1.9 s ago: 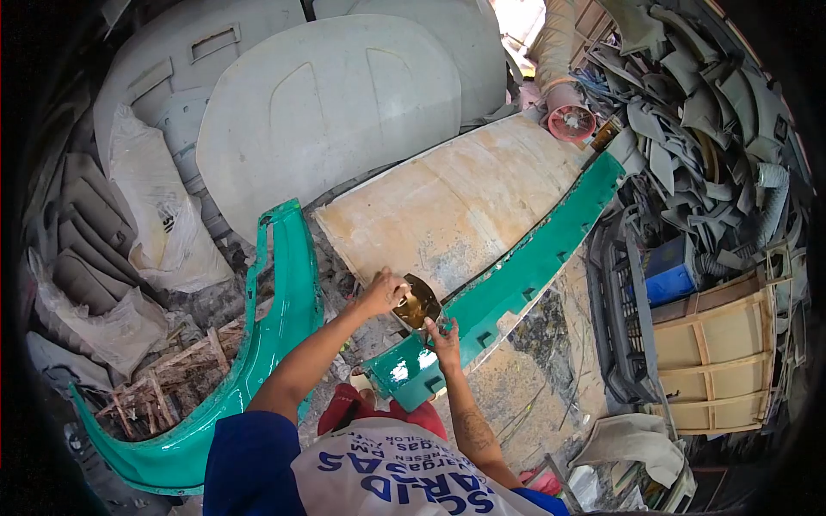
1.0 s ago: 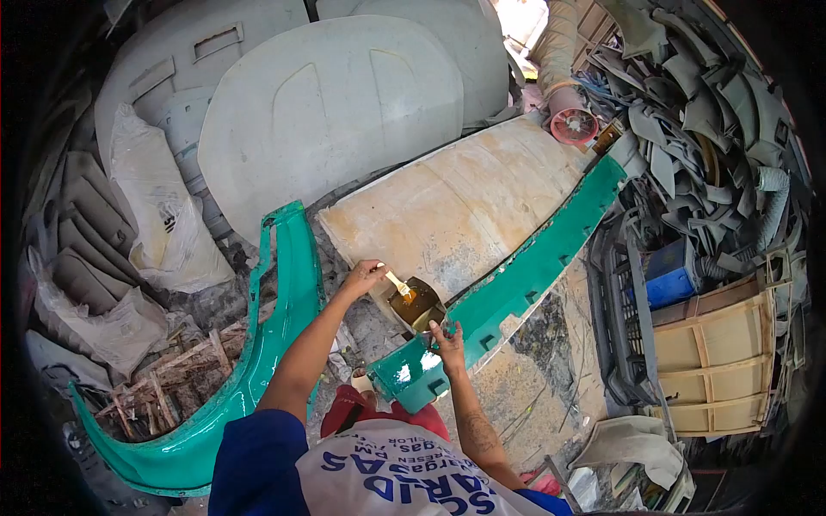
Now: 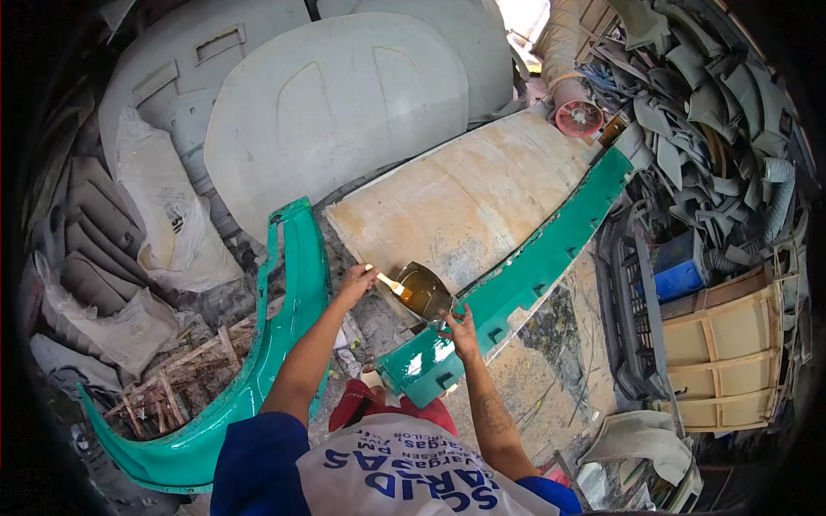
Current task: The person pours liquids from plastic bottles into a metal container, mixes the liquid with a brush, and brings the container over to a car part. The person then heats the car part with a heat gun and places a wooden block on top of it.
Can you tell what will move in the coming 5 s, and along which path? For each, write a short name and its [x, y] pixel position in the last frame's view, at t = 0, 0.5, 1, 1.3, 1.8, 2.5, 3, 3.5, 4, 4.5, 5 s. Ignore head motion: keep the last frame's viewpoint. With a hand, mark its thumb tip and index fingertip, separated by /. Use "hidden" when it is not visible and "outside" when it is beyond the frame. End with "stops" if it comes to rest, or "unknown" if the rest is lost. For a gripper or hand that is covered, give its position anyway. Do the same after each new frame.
wooden-handled paintbrush: [391, 284] [387, 284] [380, 279] [377, 278] [372, 274] [385, 283] [368, 274] [386, 278] [376, 274] stops
left hand: [378, 269]/[378, 276] [378, 272]/[377, 278] [370, 265]/[368, 271] [367, 266]/[366, 272] [357, 262]/[357, 271] [375, 265]/[372, 278] [356, 256]/[354, 270] [372, 268]/[374, 273] [363, 260]/[365, 267] [358, 253]/[358, 264] [361, 255]/[358, 267]

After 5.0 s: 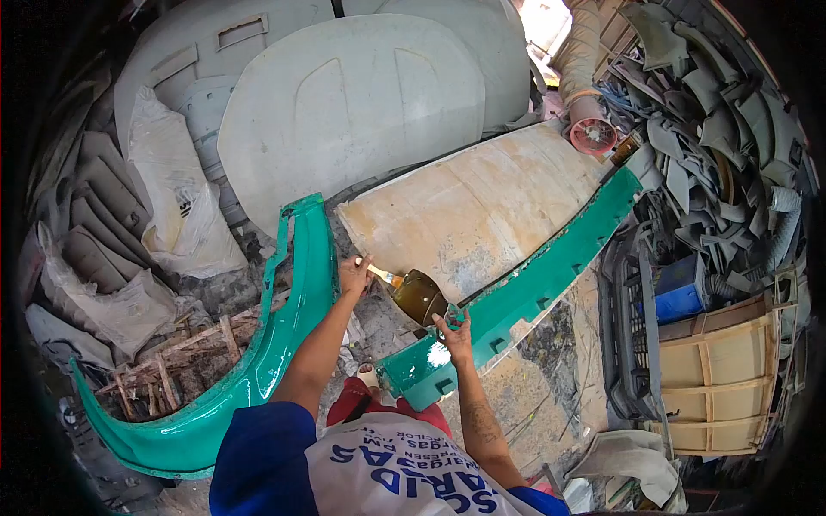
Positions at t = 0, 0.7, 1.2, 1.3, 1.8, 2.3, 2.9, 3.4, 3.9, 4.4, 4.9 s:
wooden-handled paintbrush: [382, 273] [374, 278] [387, 284] [393, 289] [400, 285] [422, 292] [423, 288] [421, 282] [407, 276] stops
left hand: [371, 256]/[367, 267] [361, 268]/[360, 269] [368, 290]/[369, 284] [374, 296]/[375, 289] [387, 290]/[387, 282] [429, 296]/[422, 293] [424, 289]/[418, 288] [418, 269]/[409, 271] [407, 261]/[397, 261] [398, 257]/[392, 256] [393, 265]/[397, 263]
right hand: [435, 318]/[464, 310] [442, 318]/[467, 314] [446, 325]/[461, 321] [448, 324]/[460, 321] [450, 328]/[462, 326] [445, 332]/[462, 327] stops

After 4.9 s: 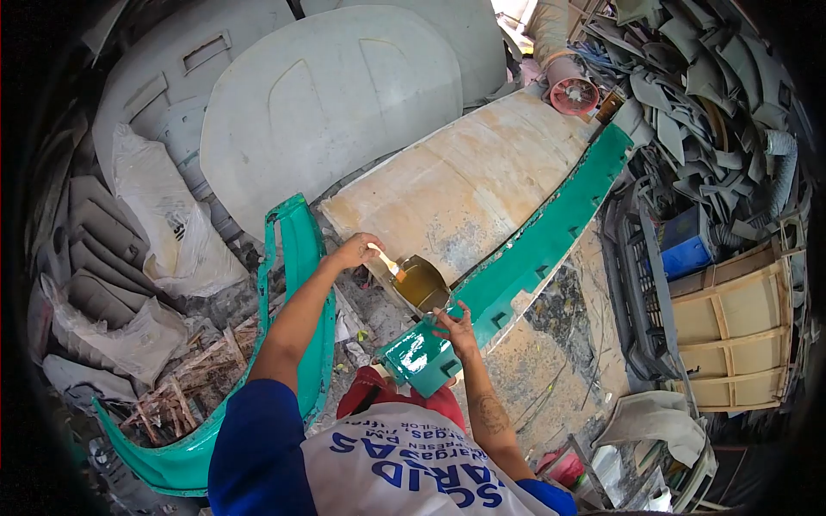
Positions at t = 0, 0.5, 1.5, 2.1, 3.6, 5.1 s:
wooden-handled paintbrush: [388, 263] [395, 256] [385, 260] [388, 266] [389, 300] [394, 272]
left hand: [378, 253]/[383, 250] [378, 246]/[376, 252] [374, 240]/[367, 244] [377, 269]/[377, 266] [370, 302]/[374, 314] [388, 288]/[385, 276]
right hand: [436, 313]/[456, 302] [437, 312]/[458, 302] [437, 313]/[456, 302] [438, 313]/[456, 302] [436, 313]/[455, 301] [481, 389]/[487, 375]

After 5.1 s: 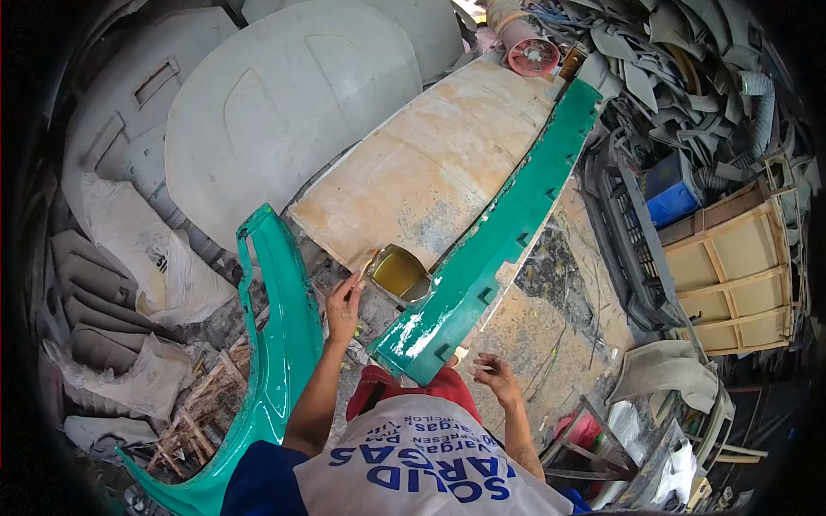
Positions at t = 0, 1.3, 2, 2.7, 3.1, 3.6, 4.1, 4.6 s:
left hand: [361, 285]/[357, 273] [377, 297]/[377, 289] [374, 303]/[373, 295] [352, 312]/[353, 302] [354, 354]/[353, 345] [410, 456]/[402, 451] [435, 494]/[429, 489] [465, 508]/[462, 506]
right hand: [475, 371]/[480, 355] [491, 412]/[496, 407] [487, 414]/[492, 410] [492, 412]/[495, 409] [524, 386]/[516, 377] [523, 341]/[523, 333] [490, 378]/[492, 371] [472, 399]/[469, 388]

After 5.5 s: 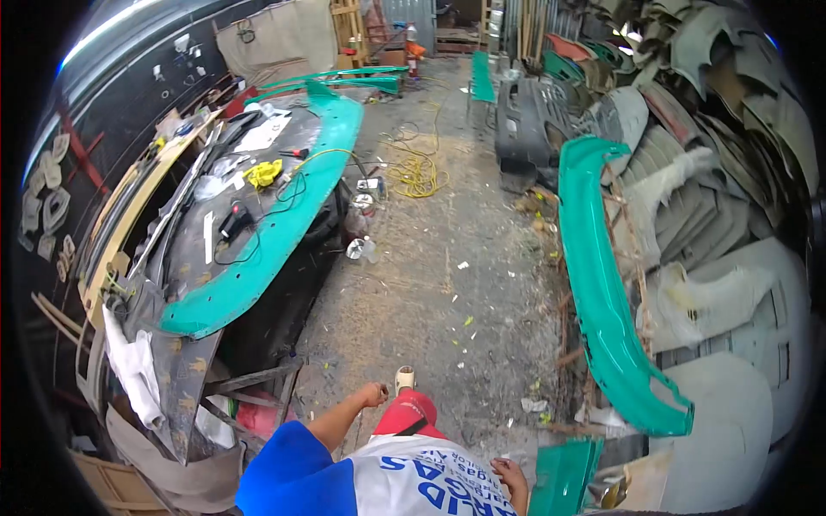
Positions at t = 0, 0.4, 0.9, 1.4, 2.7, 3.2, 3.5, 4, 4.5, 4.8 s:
black heat gun: [235, 222] [235, 222] [235, 222] [235, 222] hidden hidden hidden [192, 174] [215, 124] [197, 140]
left hand: [388, 398]/[386, 396] [361, 389]/[361, 390] [330, 270]/[331, 270] [247, 202]/[245, 200] unknown
right hand: [493, 462]/[494, 460] [493, 425]/[495, 428] [467, 365]/[468, 371] [468, 260]/[471, 266] unknown

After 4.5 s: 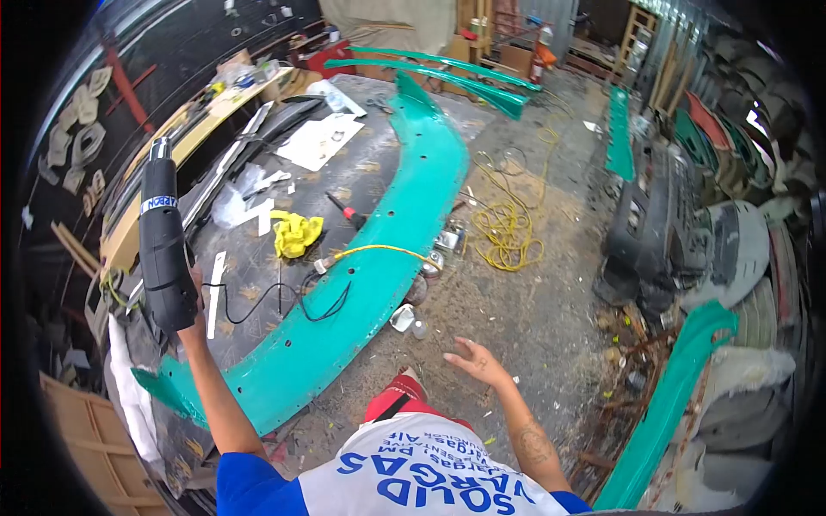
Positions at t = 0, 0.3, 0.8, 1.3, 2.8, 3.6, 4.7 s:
black heat gun: [165, 252] [138, 293] [104, 366] [106, 327] [521, 232] [544, 248] hidden
yellow extension cord: [503, 230] [503, 230] [491, 226] [491, 214] [493, 217] [493, 217] hidden
yellow cloth: [296, 233] [296, 233] [296, 233] [296, 233] [296, 233] [228, 235] [231, 333]
left hand: [194, 275]/[181, 261] [176, 306]/[158, 290] [137, 353]/[129, 347] [143, 321]/[137, 312] [438, 229]/[425, 205] [262, 229]/[252, 215] [405, 515]/outside
right hand: [448, 357]/[456, 339] [370, 284]/[378, 257] [340, 265]/[341, 251] [419, 224]/[422, 229] [539, 202]/[517, 212] [541, 234]/[557, 222] unknown

